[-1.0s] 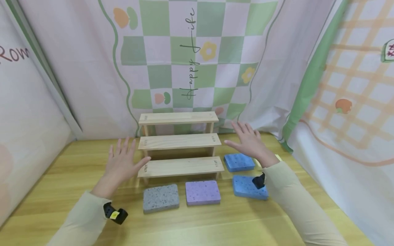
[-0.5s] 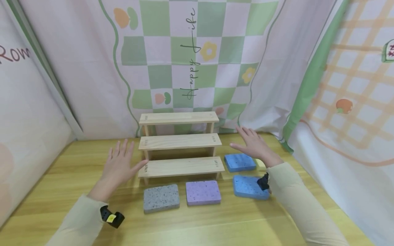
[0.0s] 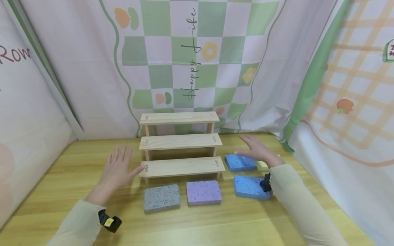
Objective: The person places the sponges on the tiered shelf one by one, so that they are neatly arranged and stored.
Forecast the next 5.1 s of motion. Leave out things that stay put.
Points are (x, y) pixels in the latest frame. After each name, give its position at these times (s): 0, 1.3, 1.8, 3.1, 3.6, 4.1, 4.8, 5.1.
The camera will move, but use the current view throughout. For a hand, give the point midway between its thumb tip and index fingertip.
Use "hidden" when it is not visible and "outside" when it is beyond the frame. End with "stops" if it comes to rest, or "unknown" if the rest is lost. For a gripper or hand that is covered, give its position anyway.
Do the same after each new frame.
blue speckled sponge: (241, 163) (240, 162) (239, 162) (243, 149) (243, 139) (232, 130) (213, 123) (206, 121)
left hand: (145, 156) (153, 169) (154, 169) unknown
right hand: (245, 143) (245, 160) (246, 162) (252, 148) (253, 138) (242, 129) (224, 122) (217, 120)

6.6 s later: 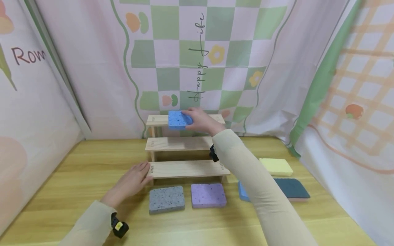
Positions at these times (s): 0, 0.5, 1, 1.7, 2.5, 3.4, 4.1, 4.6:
blue speckled sponge: (181, 120) (178, 120) (176, 120) (172, 117) stops
right hand: (191, 119) (187, 119) (187, 118) (185, 119) (185, 119) (209, 113) (228, 119) (244, 121)

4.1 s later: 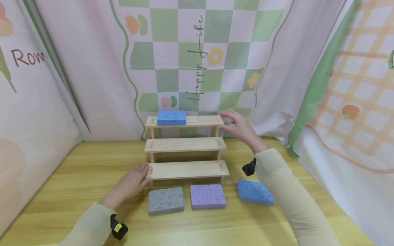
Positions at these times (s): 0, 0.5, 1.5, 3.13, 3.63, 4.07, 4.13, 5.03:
pale yellow sponge: (273, 166) (273, 166) (273, 166) (272, 167) (271, 167) (272, 162) (272, 160) (263, 144)
right hand: (227, 120) (242, 122) (265, 135) (280, 166) (281, 167) (281, 161) (281, 159) (272, 144)

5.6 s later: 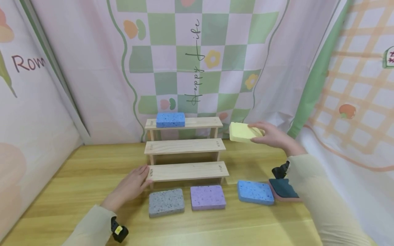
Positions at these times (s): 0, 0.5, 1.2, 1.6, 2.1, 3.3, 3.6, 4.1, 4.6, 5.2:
pale yellow sponge: (246, 133) (233, 126) (219, 121) (212, 120) (209, 120) (204, 119) stops
right hand: (258, 133) (245, 126) (231, 120) (224, 120) (220, 121) (216, 119) (215, 119) (215, 119) (220, 118) (226, 123)

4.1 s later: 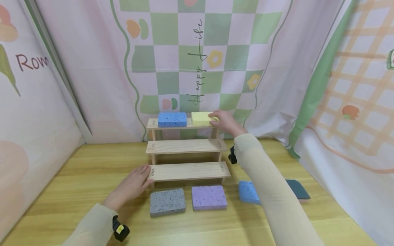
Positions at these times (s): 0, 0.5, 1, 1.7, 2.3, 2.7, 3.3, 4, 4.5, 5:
blue speckled sponge: (249, 193) (249, 193) (249, 193) (249, 193) (249, 193) (249, 193) (249, 193) (258, 194) (258, 194) (256, 190)
right hand: (217, 119) (222, 119) (228, 123) (239, 140) (250, 155) (255, 172) (259, 187) (262, 193) (262, 192) (261, 187)

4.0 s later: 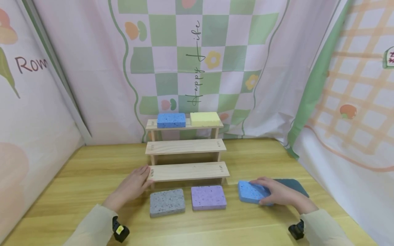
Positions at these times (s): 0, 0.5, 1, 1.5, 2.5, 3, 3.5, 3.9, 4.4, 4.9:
blue speckled sponge: (255, 193) (255, 193) (253, 189) (252, 181) (236, 163) (220, 160) (201, 159) (191, 159) (180, 155) (174, 148)
right hand: (262, 192) (261, 192) (260, 187) (259, 180) (244, 162) (229, 159) (210, 158) (199, 158) (187, 154) (182, 148)

